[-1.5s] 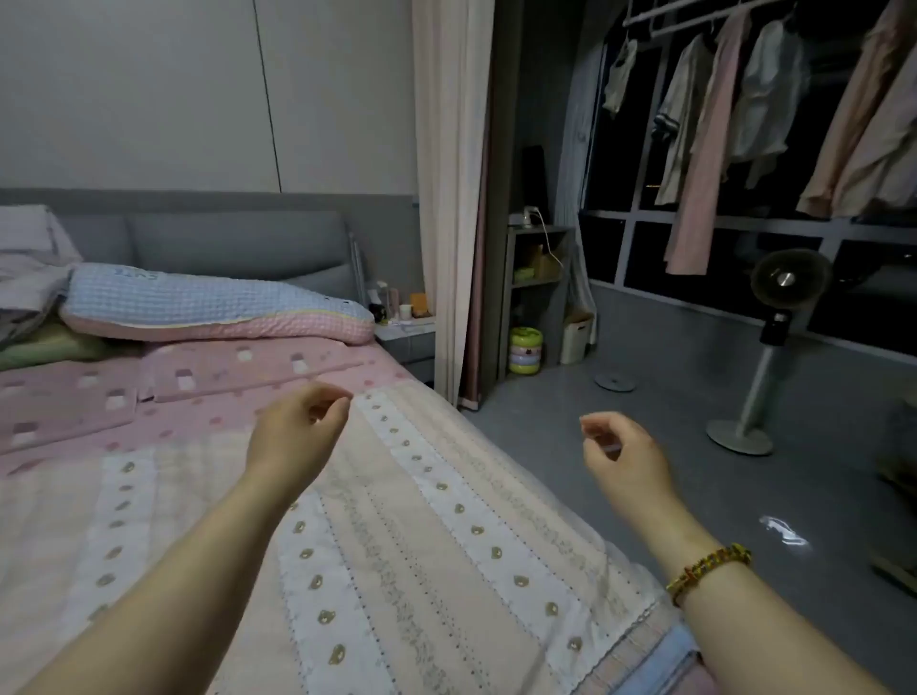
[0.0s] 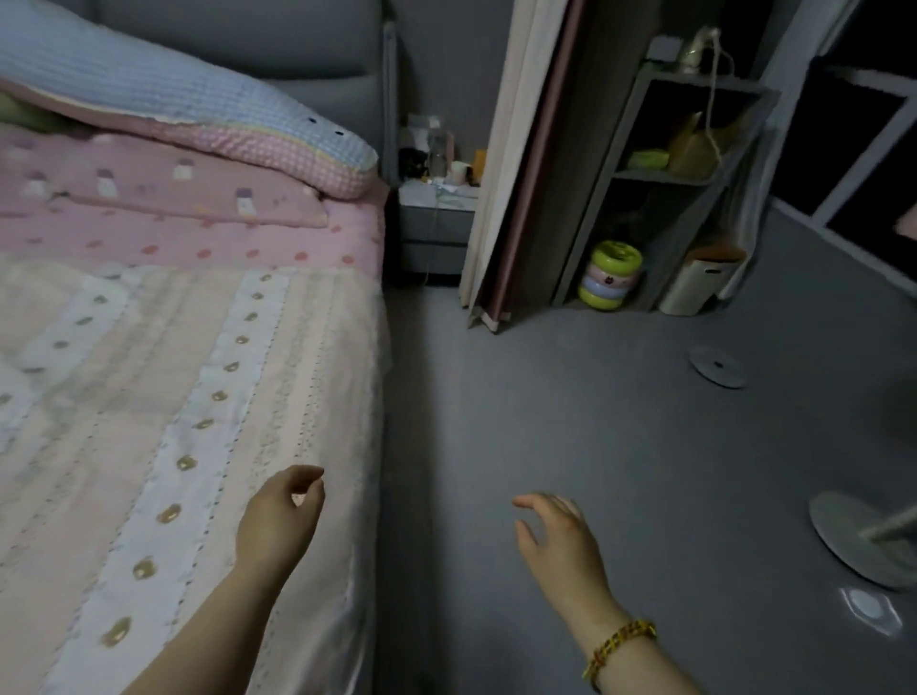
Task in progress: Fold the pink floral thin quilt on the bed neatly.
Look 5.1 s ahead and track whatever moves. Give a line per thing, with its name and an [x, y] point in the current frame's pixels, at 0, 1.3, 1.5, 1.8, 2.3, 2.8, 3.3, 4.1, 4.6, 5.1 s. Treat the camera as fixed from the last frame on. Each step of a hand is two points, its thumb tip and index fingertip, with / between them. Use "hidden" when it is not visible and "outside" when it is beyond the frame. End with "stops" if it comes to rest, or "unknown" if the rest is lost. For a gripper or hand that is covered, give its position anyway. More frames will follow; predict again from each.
pink floral thin quilt with bear stripes: [158, 444] [158, 444] [158, 444] [148, 418] [92, 426] [19, 435] outside outside outside [15, 585]
left hand: [315, 472]/[319, 463] [311, 299]/[280, 299] [311, 304]/[277, 304] [310, 301]/[276, 301] [327, 269]/[326, 268] [304, 292]/[311, 289] [257, 377]/[268, 375] [202, 570]/[226, 561] outside outside
right hand: [516, 506]/[507, 483] [362, 272]/[354, 265] [354, 275]/[350, 269] [355, 279]/[355, 274] [349, 272]/[346, 270] [354, 285]/[353, 291] [327, 358]/[326, 370] [333, 531]/[333, 541] outside outside

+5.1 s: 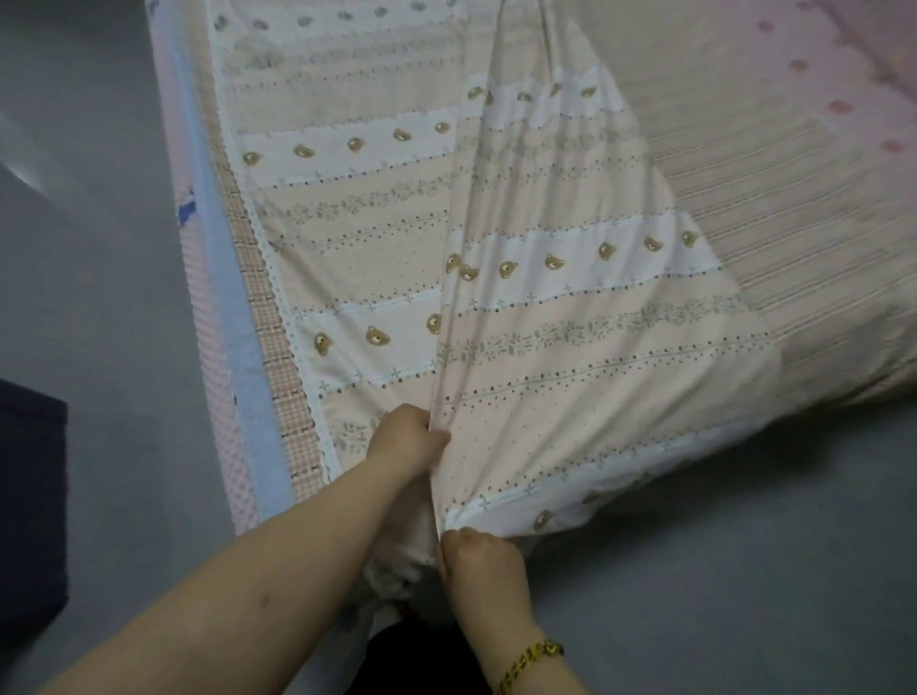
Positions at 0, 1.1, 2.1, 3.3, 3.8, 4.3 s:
pink floral thin quilt with bear stripes: [473, 229] [461, 192] [447, 202] [420, 190] [430, 146] [412, 121]
left hand: [443, 432]/[433, 446] [350, 338]/[371, 321] [280, 222]/[295, 217] [252, 160]/[279, 161] [285, 81]/[309, 75] [315, 23]/[317, 43]
right hand: [439, 619]/[462, 593] [362, 351]/[377, 338] [304, 323]/[301, 311] [276, 232]/[300, 212] [263, 156]/[291, 133] [300, 56]/[304, 79]

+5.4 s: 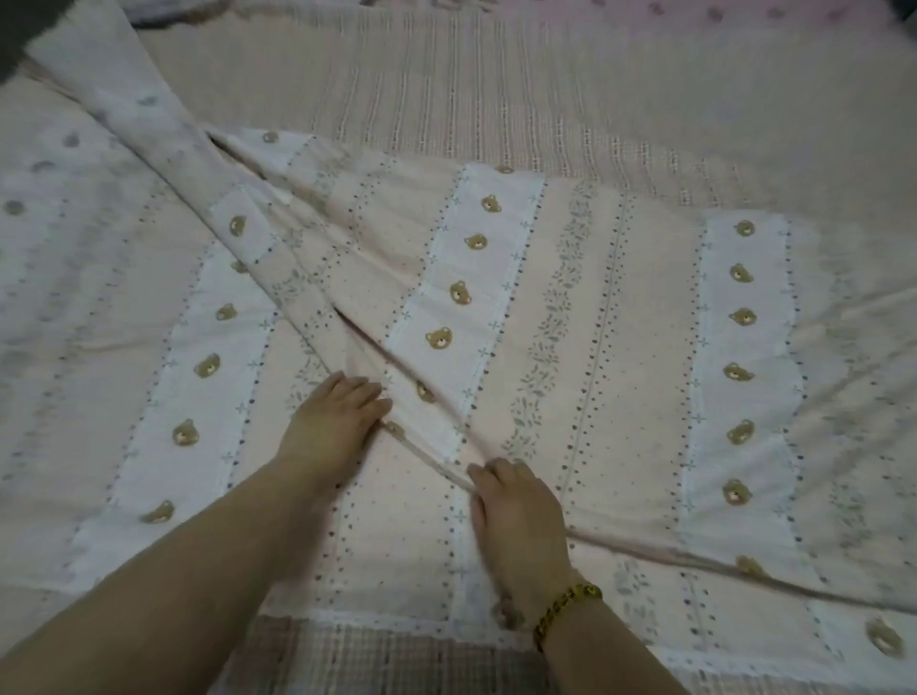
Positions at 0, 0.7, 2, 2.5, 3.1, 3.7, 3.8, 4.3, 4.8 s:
pink floral thin quilt with bear stripes: [458, 365] [411, 351] [539, 361] [735, 396] [810, 411] [769, 423] [727, 412] [556, 395] [439, 377]
left hand: [376, 428]/[375, 424] [321, 436]/[341, 412] [539, 551]/[544, 525] [721, 496]/[689, 495] [827, 610]/[869, 560] [629, 569]/[626, 523] [616, 606]/[596, 559] [498, 536]/[500, 522] [280, 459]/[301, 443]
right hand: [464, 539]/[460, 499] [421, 484]/[441, 437] [712, 559]/[726, 541] outside outside outside outside [515, 627]/[532, 581] [530, 533]/[518, 536]

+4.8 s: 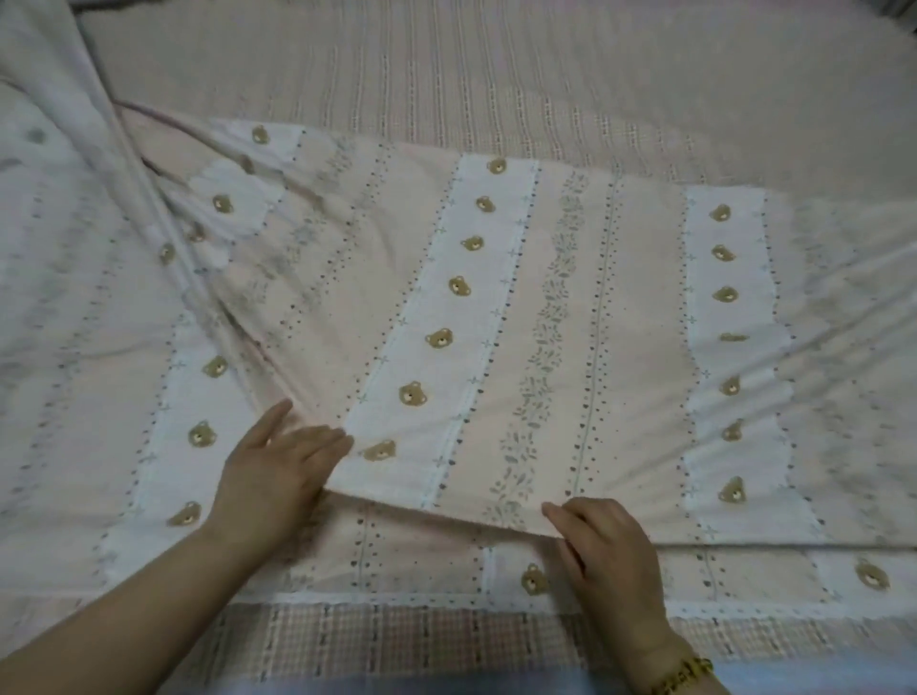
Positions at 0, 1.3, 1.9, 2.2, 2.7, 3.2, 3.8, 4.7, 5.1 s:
pink floral thin quilt with bear stripes: [458, 365] [234, 332] [179, 357] [150, 368] [190, 379] [54, 349] outside outside outside
left hand: [310, 457]/[326, 440] [136, 362]/[153, 357] [9, 487]/[29, 463] outside outside/[18, 528] outside outside outside outside
right hand: [562, 507]/[543, 511] [165, 435]/[169, 449] [181, 538]/[160, 511] [84, 509]/[134, 516] [99, 632]/[98, 577] outside outside outside outside

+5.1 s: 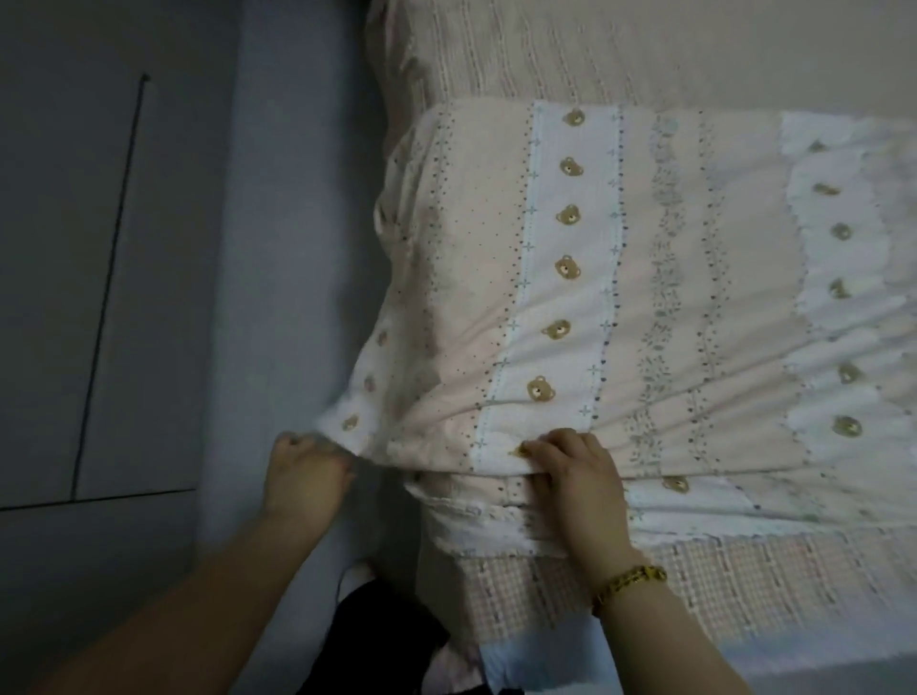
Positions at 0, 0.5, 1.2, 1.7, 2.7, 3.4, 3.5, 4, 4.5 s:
pink floral thin quilt with bear stripes: [652, 315] [678, 324] [684, 329] [701, 344] [832, 346] outside outside outside outside
left hand: [336, 496]/[336, 497] [469, 544]/[458, 545] [460, 444]/[465, 432] [476, 583]/[477, 567] [706, 523]/[707, 494] [819, 529]/[857, 461] [823, 544]/[854, 480] outside/[898, 505] outside
right hand: [536, 473]/[525, 448] [526, 541]/[531, 537] [569, 475]/[564, 472] [594, 564]/[586, 546] [880, 492]/[882, 489] outside outside outside outside

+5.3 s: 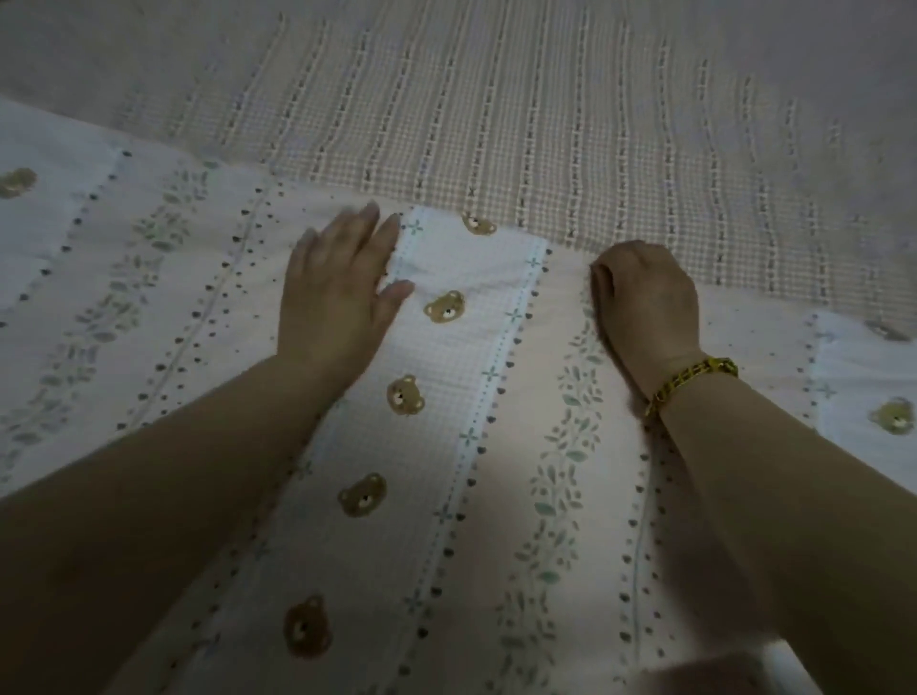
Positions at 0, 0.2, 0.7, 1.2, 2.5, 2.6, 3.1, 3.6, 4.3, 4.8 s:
pink floral thin quilt with bear stripes: [487, 444] [501, 436] [497, 409] [529, 453] outside outside outside outside outside outside
left hand: [408, 280]/[385, 232] [435, 250]/[419, 247] [400, 161]/[392, 163] [471, 374]/[430, 329] outside outside outside outside outside outside
right hand: [606, 270]/[601, 285] [618, 284]/[606, 279] [622, 210]/[611, 220] [595, 312]/[619, 260] outside outside outside outside outside outside

